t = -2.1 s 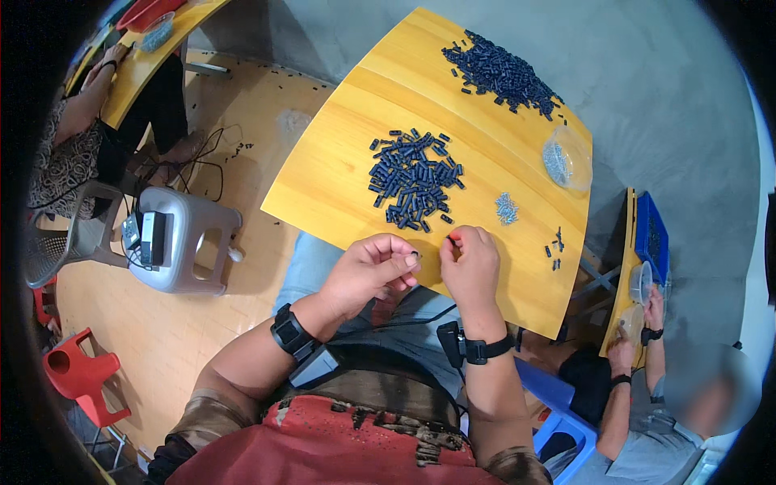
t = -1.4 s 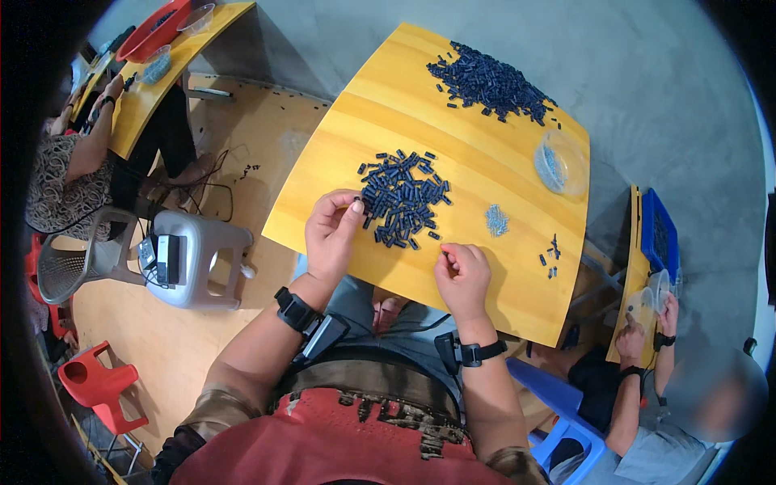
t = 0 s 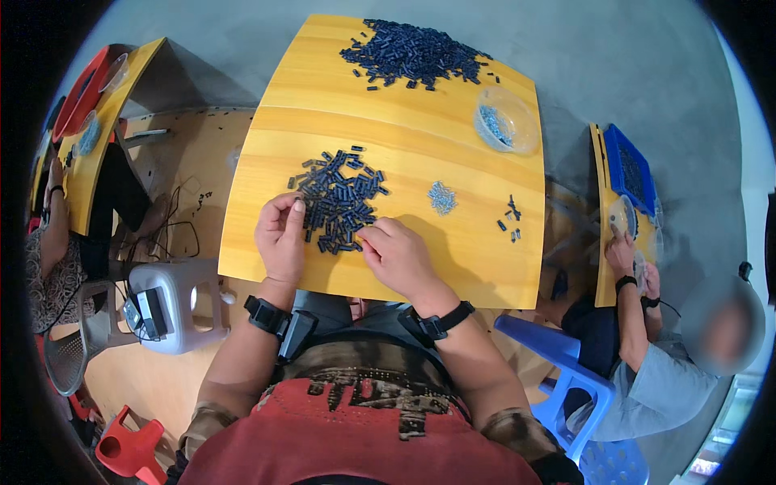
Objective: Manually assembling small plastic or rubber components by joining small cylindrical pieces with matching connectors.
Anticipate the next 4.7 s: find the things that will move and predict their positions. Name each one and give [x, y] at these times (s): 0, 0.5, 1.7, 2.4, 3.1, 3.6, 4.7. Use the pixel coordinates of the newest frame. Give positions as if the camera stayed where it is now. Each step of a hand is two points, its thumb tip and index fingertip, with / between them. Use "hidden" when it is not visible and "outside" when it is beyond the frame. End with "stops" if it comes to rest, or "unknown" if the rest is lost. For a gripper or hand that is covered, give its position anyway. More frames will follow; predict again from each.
small dark plastic cylinder: [301, 199] [301, 197] [303, 196] [302, 198] [301, 196] [343, 229] [398, 287]
tiny silver metal connector: hidden hidden hidden [442, 217] hidden hidden [413, 271]
left hand: [298, 207]/[297, 201] [297, 205]/[296, 201] [300, 205]/[298, 200] [300, 205]/[299, 201] [299, 206]/[298, 199] [337, 239]/[338, 233] [391, 293]/[391, 289]
right hand: [366, 246]/[362, 238] [429, 233]/[429, 227] [444, 221]/[445, 217] [443, 225]/[445, 224] [445, 245]/[449, 246] [443, 248]/[446, 243] [415, 276]/[414, 267]

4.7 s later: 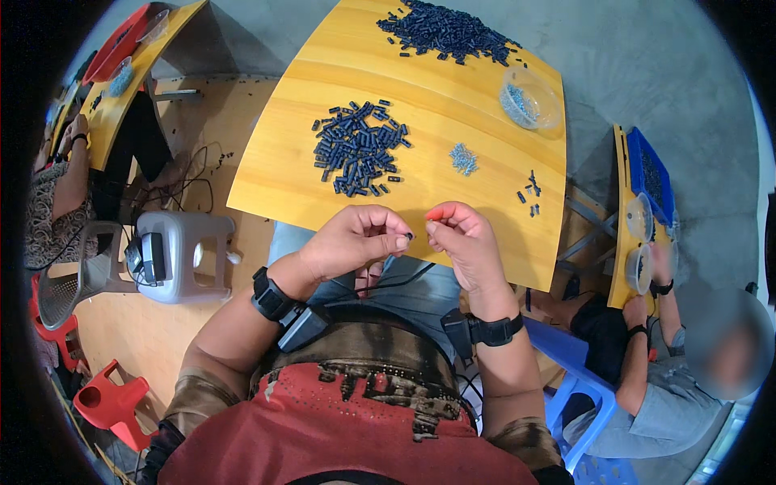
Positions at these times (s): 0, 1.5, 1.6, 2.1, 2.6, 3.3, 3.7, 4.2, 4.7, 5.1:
small dark plastic cylinder: [410, 235] [386, 232] [391, 230] [390, 239] [387, 248] [383, 256] [381, 251] [358, 221] [358, 221] [376, 228]
tiny silver metal connector: [427, 222] hidden hidden hidden hidden hidden hidden hidden hidden [407, 197]
left hand: [402, 239]/[402, 238] [382, 238]/[385, 237] [382, 235]/[387, 236] [383, 244]/[388, 246] [381, 254]/[384, 258] [380, 258]/[383, 261] [378, 254]/[383, 256] [352, 227]/[359, 228] [350, 227]/[357, 228] [369, 235]/[374, 233]
right hand: [428, 227]/[428, 218] [390, 257]/[387, 229] [391, 254]/[393, 225] [390, 257]/[394, 234] [389, 265]/[391, 245] [386, 271]/[385, 255] [382, 266]/[381, 255] [394, 197]/[394, 189] [389, 193]/[390, 189] [405, 203]/[406, 195]

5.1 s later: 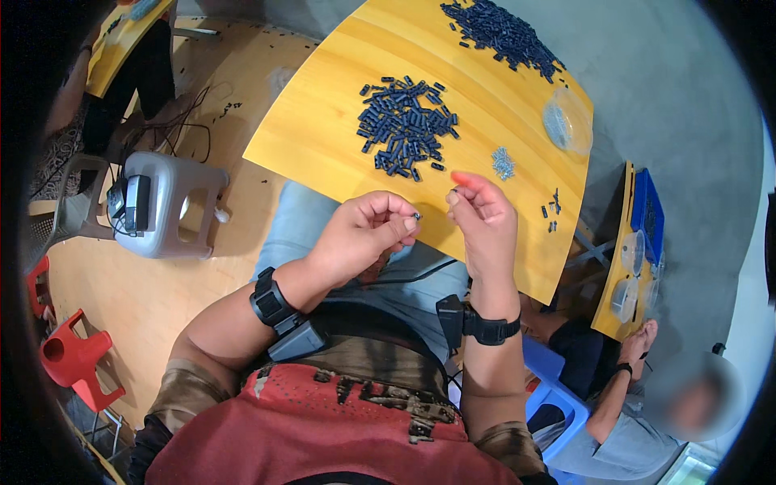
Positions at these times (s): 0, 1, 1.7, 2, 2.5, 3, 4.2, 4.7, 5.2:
small dark plastic cylinder: [416, 216] [440, 238] [432, 235] [426, 229] [423, 232] [422, 239] [424, 232] [420, 228] [417, 237]
tiny silver metal connector: [453, 190] [446, 238] [437, 232] [429, 226] hidden hidden hidden hidden hidden
left hand: [409, 222]/[411, 221] [435, 244]/[436, 242] [428, 239]/[428, 242] [422, 237]/[424, 239] [416, 243]/[419, 244] [418, 245]/[419, 248] [415, 244]/[423, 243] [414, 232]/[418, 236] [415, 237]/[416, 246]
right hand: [451, 196]/[453, 189] [449, 239]/[451, 227] [438, 234]/[441, 225] [431, 228]/[435, 219] [427, 233]/[427, 225] [426, 237]/[426, 230] [430, 237]/[432, 223] [413, 251]/[423, 218] [413, 256]/[419, 231]

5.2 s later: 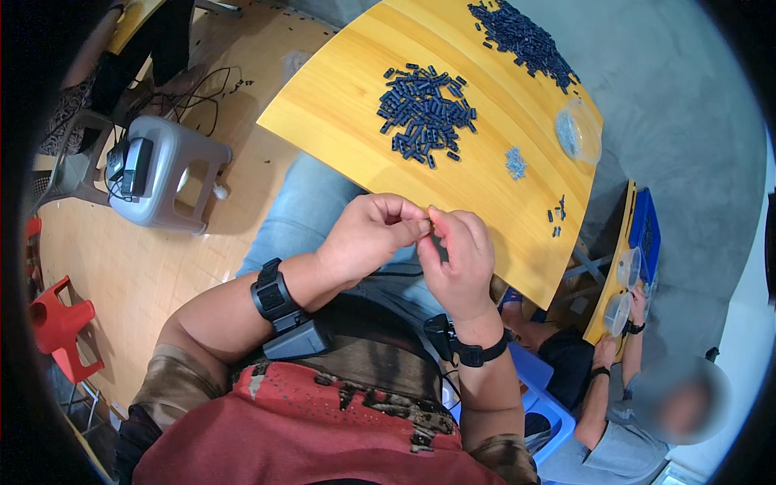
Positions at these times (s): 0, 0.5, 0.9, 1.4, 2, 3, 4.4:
small dark plastic cylinder: [429, 222] [414, 236] [412, 231] [412, 229] [419, 226] [412, 228] [412, 229]
left hand: [428, 221]/[427, 231] [409, 231]/[410, 242] [404, 227]/[405, 237] [405, 229]/[404, 240] [411, 226]/[412, 235] [406, 229]/[407, 235] [407, 233]/[413, 241]
right hand: [422, 242]/[432, 216] [408, 253]/[417, 229] [412, 247]/[427, 218] [413, 243]/[428, 213] [414, 244]/[427, 220] [411, 245]/[418, 226] [409, 249]/[419, 218]

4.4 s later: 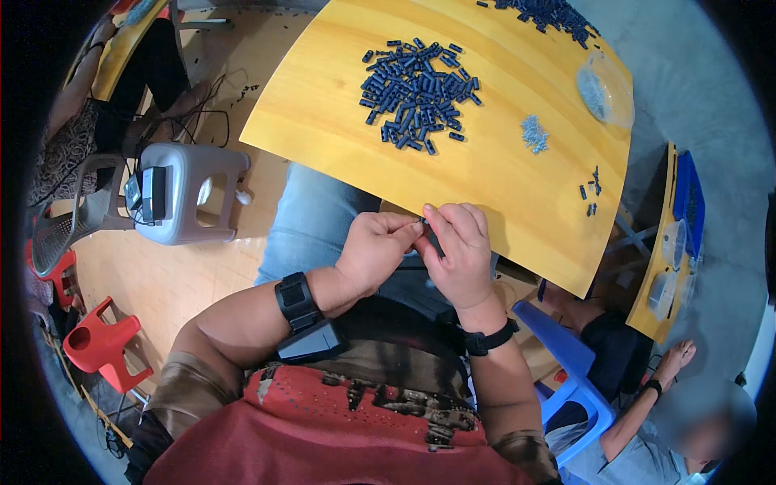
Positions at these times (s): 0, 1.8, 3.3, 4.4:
small dark plastic cylinder: [422, 222] [427, 240] [430, 224] [427, 234]
left hand: [418, 226]/[426, 234] [425, 247]/[428, 258] [424, 229]/[434, 236] [425, 236]/[434, 237]
right hand: [421, 244]/[426, 211] [431, 246]/[432, 242] [434, 240]/[449, 207] [430, 244]/[441, 211]

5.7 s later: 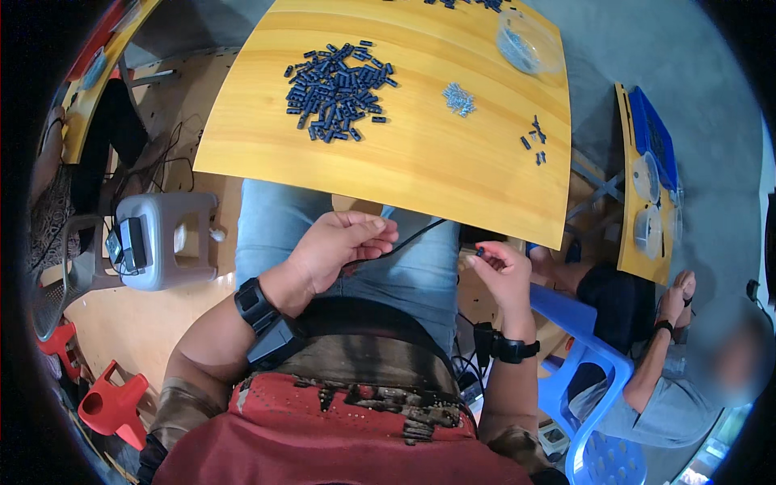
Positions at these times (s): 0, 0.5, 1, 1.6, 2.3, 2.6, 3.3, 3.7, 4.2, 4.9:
small dark plastic cylinder: [355, 135] [355, 135] [355, 135] [354, 134] [366, 140] [388, 137] [415, 120] [416, 121] [417, 125] [401, 146]
left hand: [377, 224]/[389, 231] [364, 219]/[373, 225] [370, 216]/[382, 220] [343, 206]/[361, 207] [351, 157]/[362, 152] [375, 144]/[385, 137] [399, 142]/[408, 123] [401, 144]/[414, 127] [404, 143]/[416, 132] [390, 157]/[396, 161]
right hand: [468, 263]/[477, 249] [492, 246]/[491, 244] [453, 278]/[456, 270] [367, 151]/[374, 140] [374, 160]/[383, 153] [391, 153]/[395, 137] [416, 145]/[417, 117] [416, 148]/[416, 115] [415, 153]/[414, 124] [428, 168]/[432, 150]

